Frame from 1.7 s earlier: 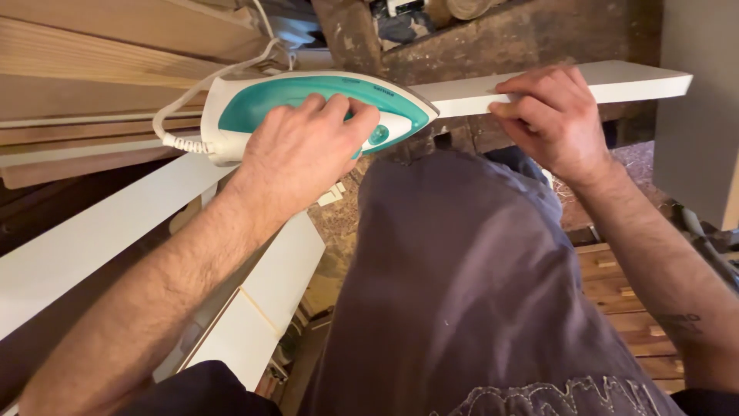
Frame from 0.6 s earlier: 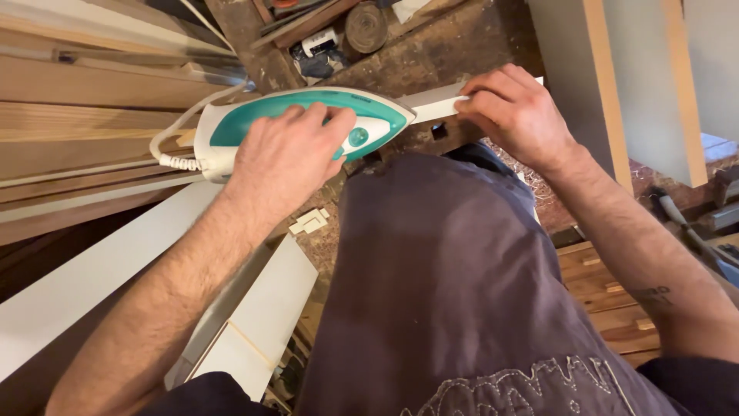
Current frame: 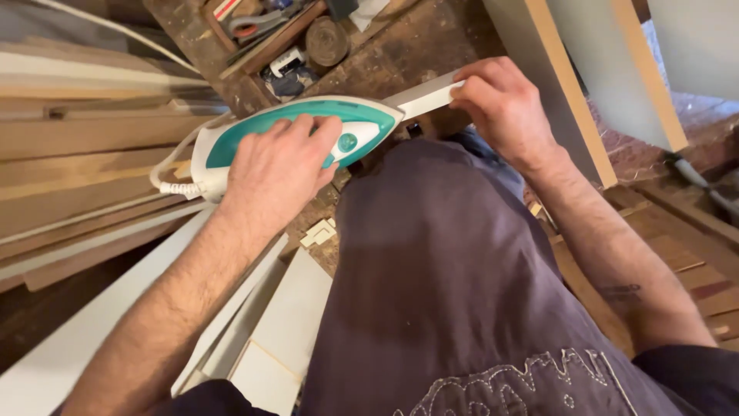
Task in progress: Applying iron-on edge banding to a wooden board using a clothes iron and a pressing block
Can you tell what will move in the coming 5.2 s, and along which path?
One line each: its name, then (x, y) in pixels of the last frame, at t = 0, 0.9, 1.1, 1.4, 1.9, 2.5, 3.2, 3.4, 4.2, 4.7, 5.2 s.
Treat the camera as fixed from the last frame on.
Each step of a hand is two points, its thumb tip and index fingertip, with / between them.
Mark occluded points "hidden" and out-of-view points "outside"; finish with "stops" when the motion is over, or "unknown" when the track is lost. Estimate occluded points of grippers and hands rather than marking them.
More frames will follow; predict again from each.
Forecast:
teal and white clothes iron: (294, 143) (315, 145) (335, 137) (375, 130) (416, 121) (418, 124) (406, 130) (399, 139) (403, 130) stops
white edge-banded board: (395, 106) (420, 112) (443, 106) (467, 102) (272, 180) (270, 177) (280, 155) (286, 150) (292, 141) stops
left hand: (331, 167)/(317, 135) (348, 173)/(340, 139) (366, 167)/(360, 131) (397, 160)/(390, 133) (436, 150)/(434, 110) (445, 150)/(448, 109) (438, 141)/(450, 110) (442, 134)/(453, 114) (438, 126)/(454, 101) (438, 133)/(455, 96) (438, 135)/(454, 96)
right hand: (455, 89)/(459, 96) (458, 112)/(468, 107) (462, 111)/(477, 89) (471, 111)/(485, 80) (481, 105)/(479, 85) (480, 99)/(476, 86) (476, 98)/(470, 96) (468, 101)/(465, 97) (473, 93)/(467, 89) stops

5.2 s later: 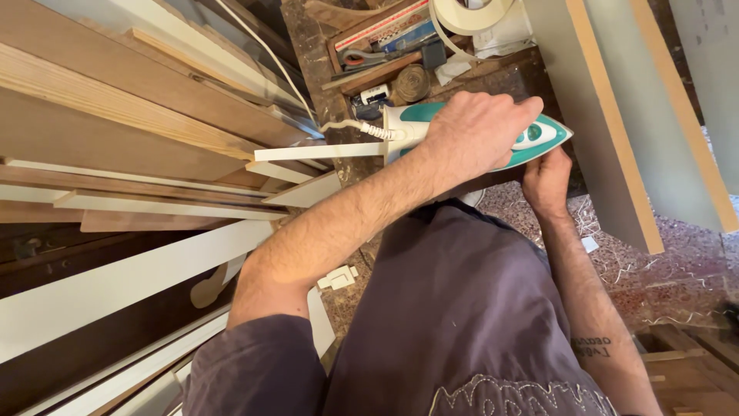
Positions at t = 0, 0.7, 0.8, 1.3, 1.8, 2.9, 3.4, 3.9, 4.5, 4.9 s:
teal and white clothes iron: (473, 136) (474, 136) (473, 137) (473, 136) (474, 136) (474, 136) (474, 136) (473, 137) (447, 138) (429, 138)
white edge-banded board: (367, 149) (367, 149) (367, 150) (367, 149) (368, 150) (368, 150) (368, 151) (367, 151) (341, 153) (320, 155)
left hand: (500, 149)/(523, 114) (499, 149)/(522, 116) (500, 150)/(524, 115) (500, 149)/(522, 116) (499, 148)/(521, 115) (499, 149)/(522, 116) (498, 148)/(521, 117) (498, 149)/(521, 117) (471, 158)/(489, 122) (452, 162)/(464, 127)

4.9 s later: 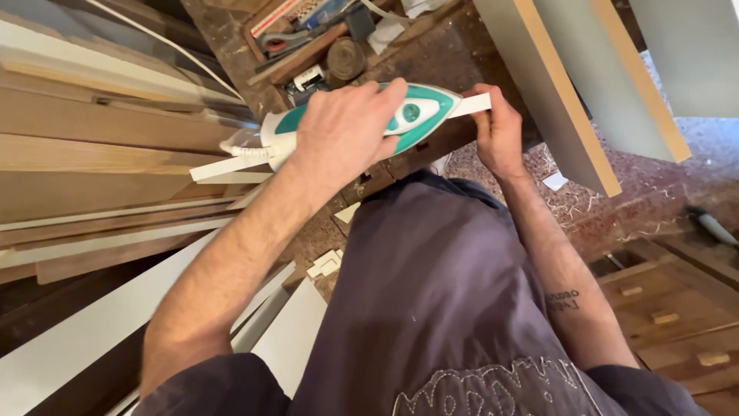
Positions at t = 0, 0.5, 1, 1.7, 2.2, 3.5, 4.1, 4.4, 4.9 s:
teal and white clothes iron: (358, 125) (334, 129) (301, 138) (268, 148) (245, 156) (196, 174) (186, 177) stops
white edge-banded board: (252, 162) (446, 110) (420, 118) (398, 124) (384, 126) (358, 131) (345, 135) stops
left hand: (389, 146)/(392, 106) (369, 152)/(359, 110) (340, 156)/(329, 121) (304, 154)/(298, 129) (272, 155)/(275, 135) (234, 183)/(226, 148) (223, 186)/(215, 150) (221, 187)/(210, 156) (220, 188)/(204, 157)
right hand: (469, 103)/(468, 91) (469, 101)/(466, 94) (462, 101)/(463, 97) (453, 106)/(456, 101) (452, 108)/(456, 99) (460, 106)/(466, 93) (454, 106)/(463, 94) stops

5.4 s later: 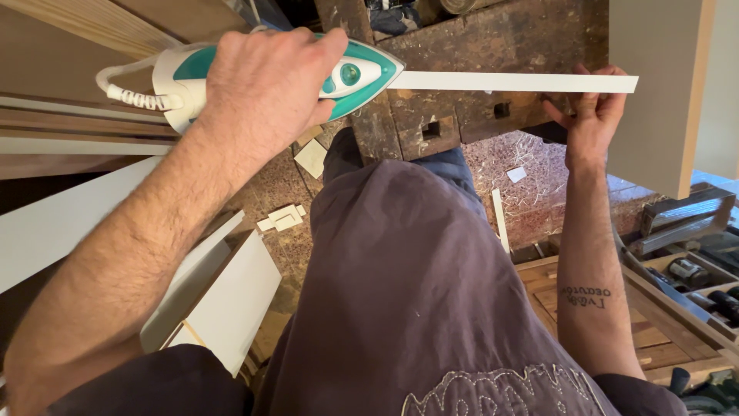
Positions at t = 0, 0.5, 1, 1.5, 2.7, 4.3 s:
white edge-banded board: (421, 80) (420, 81) (422, 81) (417, 82) (417, 81) (462, 88)
left hand: (332, 116)/(330, 43) (326, 115)/(320, 55) (327, 115)/(324, 52) (323, 117)/(312, 59) (317, 111)/(311, 56) unknown

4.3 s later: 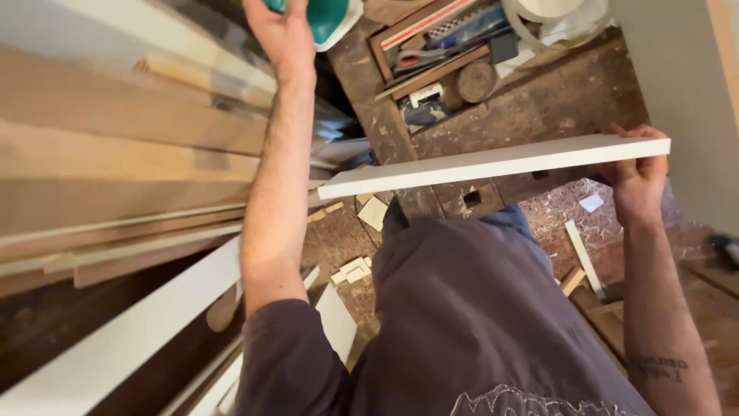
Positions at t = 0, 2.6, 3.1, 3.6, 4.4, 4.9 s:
white edge-banded board: (494, 164) hidden hidden (515, 163) (522, 158) (518, 158)
wooden pressing block: hidden (293, 186) (321, 177) (450, 162) (678, 141) (457, 166)

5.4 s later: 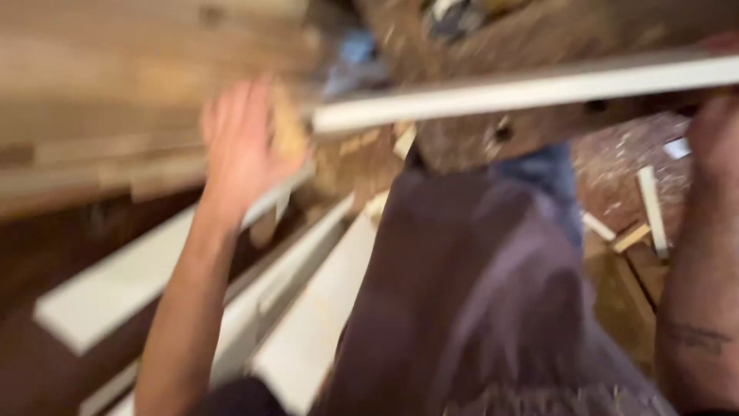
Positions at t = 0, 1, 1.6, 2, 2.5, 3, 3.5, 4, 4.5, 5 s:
white edge-banded board: (543, 89) (539, 89) (568, 79) (586, 73) (620, 80) (553, 88) (555, 80) (556, 80) (545, 75) (492, 110)
wooden pressing block: (284, 120) outside (288, 101) (327, 102) (628, 78) outside (294, 88) outside outside hidden
left hand: (312, 155)/(270, 76) outside (302, 134)/(267, 75) (361, 141)/(317, 60) (605, 120)/(665, 13) outside (331, 116)/(283, 43) outside (283, 43)/outside (336, 114)/(337, 124)
right hand: (726, 75)/(703, 47) outside unknown

